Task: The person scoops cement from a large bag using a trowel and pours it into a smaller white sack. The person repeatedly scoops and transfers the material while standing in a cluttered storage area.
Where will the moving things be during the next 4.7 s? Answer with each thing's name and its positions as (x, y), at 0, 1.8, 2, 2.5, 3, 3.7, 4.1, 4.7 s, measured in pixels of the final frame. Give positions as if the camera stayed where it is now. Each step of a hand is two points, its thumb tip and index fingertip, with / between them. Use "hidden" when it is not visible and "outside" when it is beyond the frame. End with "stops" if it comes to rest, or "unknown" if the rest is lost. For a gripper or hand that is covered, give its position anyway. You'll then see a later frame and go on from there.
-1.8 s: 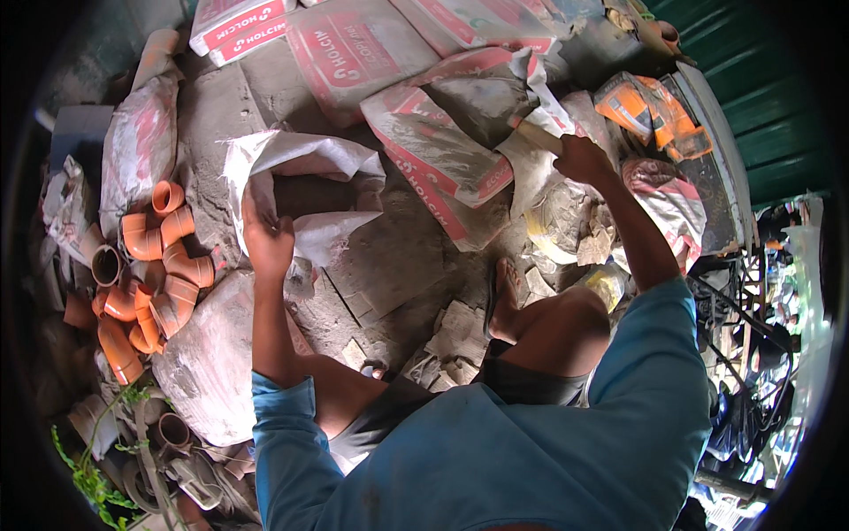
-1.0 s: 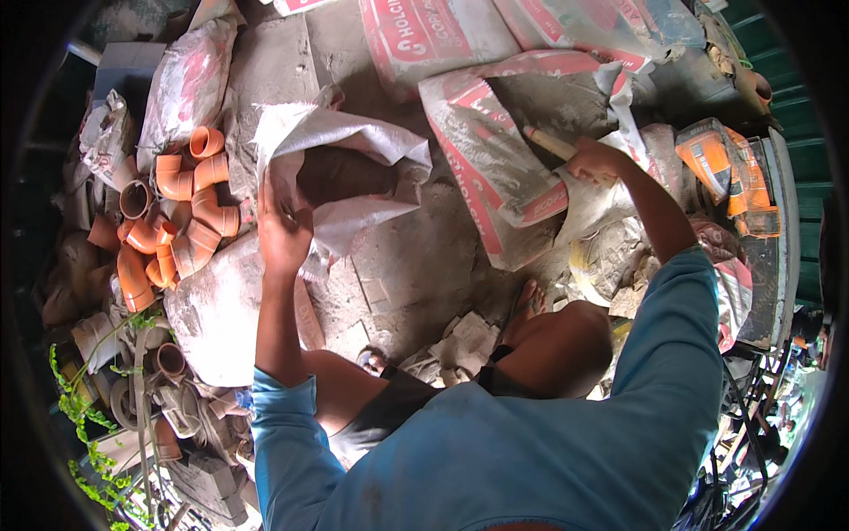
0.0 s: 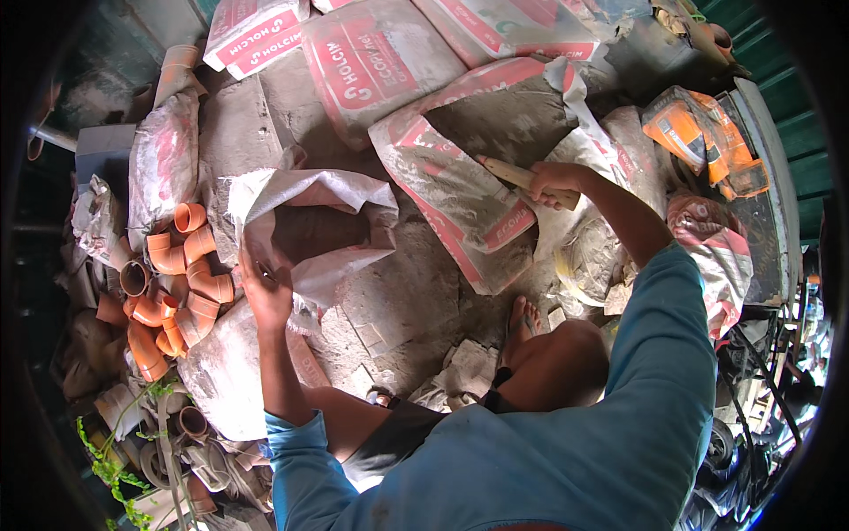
wooden-handled trowel: (494, 166) (362, 237) (420, 221) (570, 195) (512, 120) (553, 102) (572, 97) (558, 97)
small white woven sack: (316, 236) (296, 247) (303, 243) (313, 224) stops
open red-and-white cement bag: (475, 153) (475, 153) (475, 153) (475, 153) (488, 153) (519, 127) (549, 119) (539, 125)
left hand: (279, 264)/(250, 235) (282, 256)/(243, 225) (285, 254)/(252, 221) (405, 260)/(376, 238) (460, 228)/(465, 249) (471, 196)/(478, 205) (513, 180)/(509, 189) (356, 155)/(370, 188)
right hand: (532, 197)/(536, 194) (426, 265)/(422, 235) (480, 278)/(483, 252) (568, 243)/(573, 247) (514, 134)/(516, 145) (558, 122)/(552, 131) (575, 118)/(570, 128) (559, 121)/(552, 133)

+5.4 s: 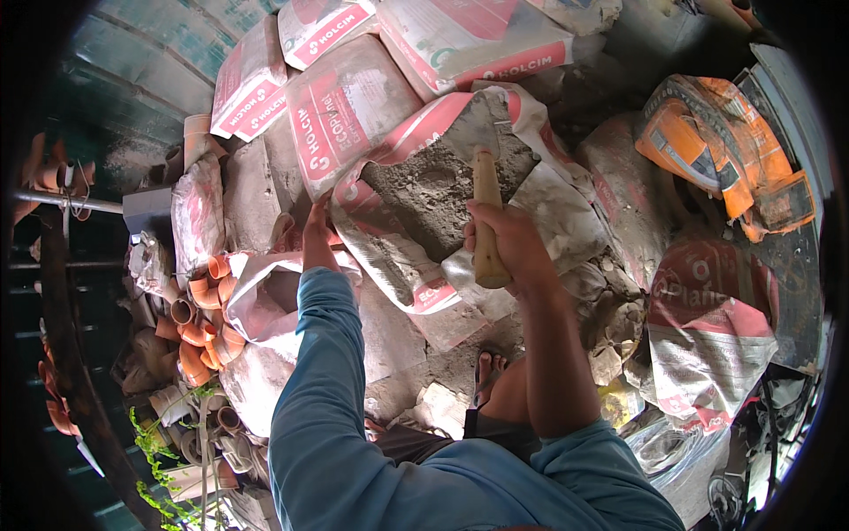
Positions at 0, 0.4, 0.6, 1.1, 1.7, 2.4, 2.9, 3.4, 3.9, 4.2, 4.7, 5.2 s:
wooden-handled trowel: (484, 165) (480, 183) (482, 186) (512, 199) (518, 212) (492, 237) (523, 234) (541, 226) (520, 216) (526, 210) (514, 224) (527, 243)
small white woven sack: (272, 295) (272, 295) (272, 295) (272, 295) (272, 295) (272, 295) (272, 295) (272, 295) (272, 295) (272, 295) (272, 295) (288, 304)
open red-and-white cement bag: (444, 199) (451, 198) (457, 197) (447, 206) (448, 238) (452, 230) (461, 217) (456, 217) (454, 212) (451, 211) (428, 222) (428, 222)
left hand: (330, 187)/(350, 195) (335, 194)/(353, 198) (336, 188)/(353, 192) (338, 167)/(332, 168) (360, 153)/(346, 170) (364, 115)/(343, 130) (364, 126)/(343, 141) (363, 136)/(347, 143) (347, 132)/(334, 139) (334, 166)/(326, 174) (295, 313)/(293, 310) (253, 313)/(254, 315)
right hand: (470, 202)/(468, 217) (461, 228)/(463, 240) (452, 238)/(452, 259) (480, 237)/(472, 259) (485, 256)/(482, 263) (492, 291)/(501, 286) (520, 285)/(525, 279) (534, 275)/(557, 280) (519, 262)/(536, 269) (518, 250)/(534, 264) (518, 242)/(524, 252) (538, 267)/(544, 278)

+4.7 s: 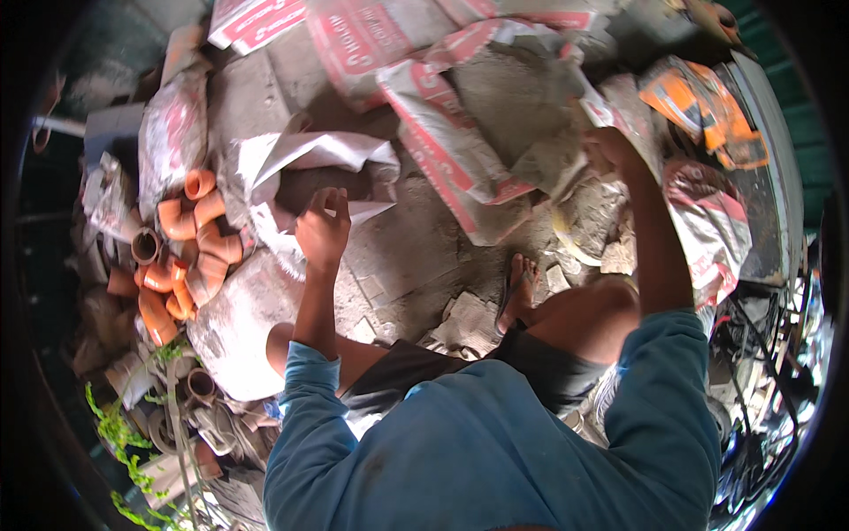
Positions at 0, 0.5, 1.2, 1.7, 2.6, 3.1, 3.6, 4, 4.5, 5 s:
wooden-handled trowel: (578, 119) (576, 142) (553, 130) (550, 135) (532, 130) (381, 190) (315, 189) (414, 195) (533, 153) (515, 162)
small white woven sack: (316, 189) (319, 194) (318, 188) (319, 190) (303, 194) (282, 211) (284, 208) (300, 197) (306, 192) (299, 202)
left hand: (348, 191)/(337, 193) (277, 201)/(272, 208) (277, 196)/(273, 203) (282, 191)/(264, 187) (290, 199)/(273, 180) (295, 220)/(276, 189) (277, 219)/(250, 197) (286, 203)/(260, 179) (293, 199)/(269, 175) (283, 219)/(263, 185)
right hand: (582, 133)/(583, 143) (586, 161)/(588, 171) (560, 140)/(558, 151) (562, 147)/(557, 160) (577, 161)/(573, 174) (430, 189)/(440, 203) (368, 206)/(357, 183) (459, 234)/(463, 225) (541, 172)/(543, 180) (430, 177)/(449, 170)

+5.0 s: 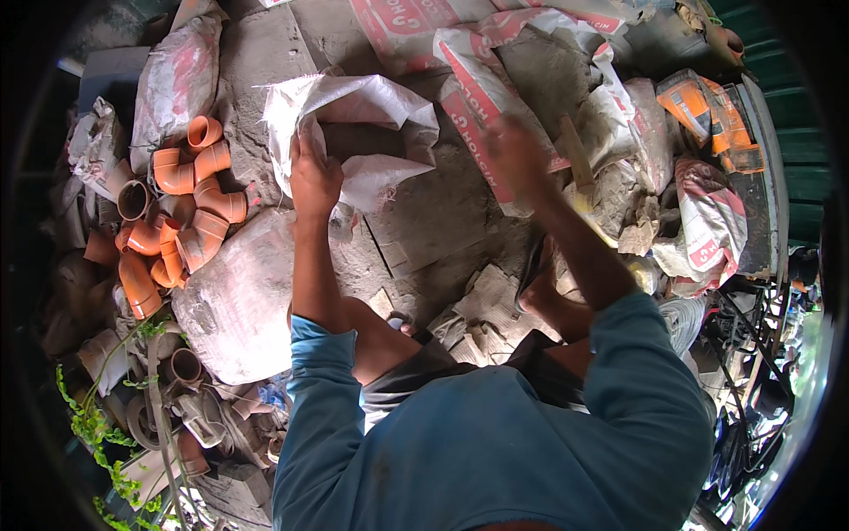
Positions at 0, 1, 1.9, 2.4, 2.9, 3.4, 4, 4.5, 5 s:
wooden-handled trowel: (569, 135) hidden (571, 128) (568, 125) (554, 108) (601, 102) (440, 96) (431, 96) (481, 101)
small white woven sack: (353, 141) (331, 126) (407, 125) (411, 117) (407, 113) (398, 116) (353, 115) (359, 110) (368, 120)
left hand: (325, 160)/(308, 119) (301, 147)/(260, 113) (434, 156)/(416, 86) (424, 138)/(385, 90) (401, 142)/(375, 83) (425, 128)/(386, 83) (414, 126)/(364, 78) (388, 123)/(334, 80) (386, 116)/(339, 74)
right hand: (486, 139)/(501, 135) (443, 86)/(452, 87) (559, 141)/(570, 134) (551, 144)/(558, 151) (542, 127)/(547, 139) (600, 123)/(605, 135) (485, 122)/(506, 132) (490, 134)/(489, 107) (518, 152)/(516, 124)

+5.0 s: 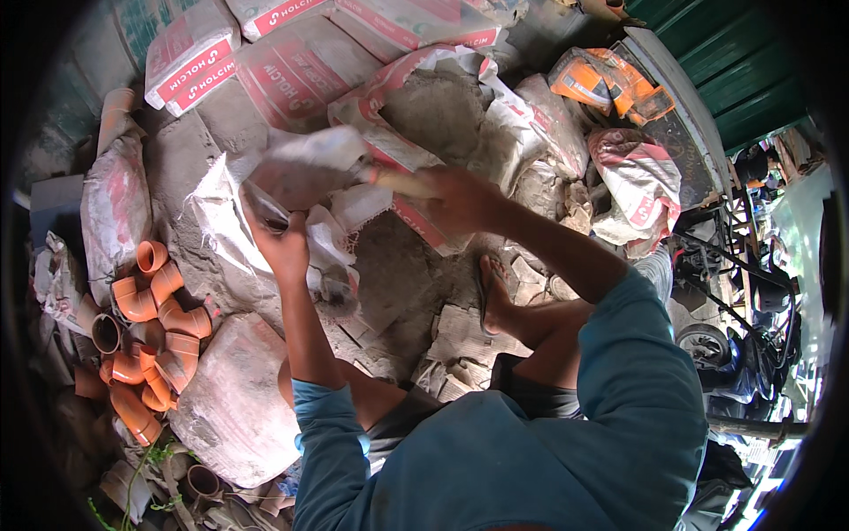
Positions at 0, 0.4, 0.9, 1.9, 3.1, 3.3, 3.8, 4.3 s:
wooden-handled trowel: (371, 174) (508, 121) (502, 114) (493, 126) (304, 200) (367, 167) (503, 135) (489, 137)
small white woven sack: (285, 219) (297, 209) (303, 202) (303, 212) (272, 239) (277, 226) (291, 223) (294, 221)
left hand: (300, 211)/(249, 184) (294, 222)/(246, 192) (286, 245)/(239, 210) (304, 217)/(253, 186) (285, 241)/(238, 211) (263, 238)/(218, 212) (272, 236)/(228, 207) (276, 237)/(236, 207)
right hand: (424, 203)/(415, 177) (516, 137)/(522, 140) (508, 120)/(512, 126) (507, 132)/(507, 141) (360, 201)/(351, 185) (419, 174)/(420, 150) (511, 149)/(521, 159) (493, 146)/(503, 160)

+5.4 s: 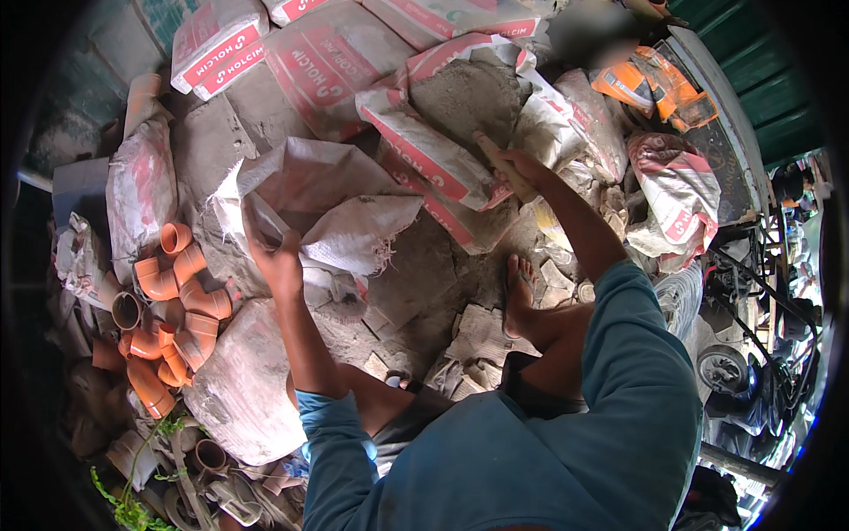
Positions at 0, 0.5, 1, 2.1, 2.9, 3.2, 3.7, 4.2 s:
wooden-handled trowel: (484, 143) (488, 145) (505, 128) (347, 227) (332, 191) (418, 181) (430, 185) (352, 182)
small white woven sack: (316, 215) (311, 214) (308, 212) (286, 236) (290, 235) (289, 235) (290, 238) (282, 237)
left hand: (289, 231)/(247, 198) (292, 231)/(248, 196) (294, 225)/(253, 193) (320, 233)/(270, 200) (275, 243)/(230, 215) (268, 245)/(222, 224) (269, 242)/(224, 223) (259, 255)/(218, 234)
right hand: (497, 150)/(493, 161) (505, 156)/(502, 171) (525, 139)/(520, 149) (374, 237)/(387, 240) (400, 188)/(371, 166) (486, 189)/(458, 159) (501, 189)/(468, 162) (423, 179)/(391, 156)

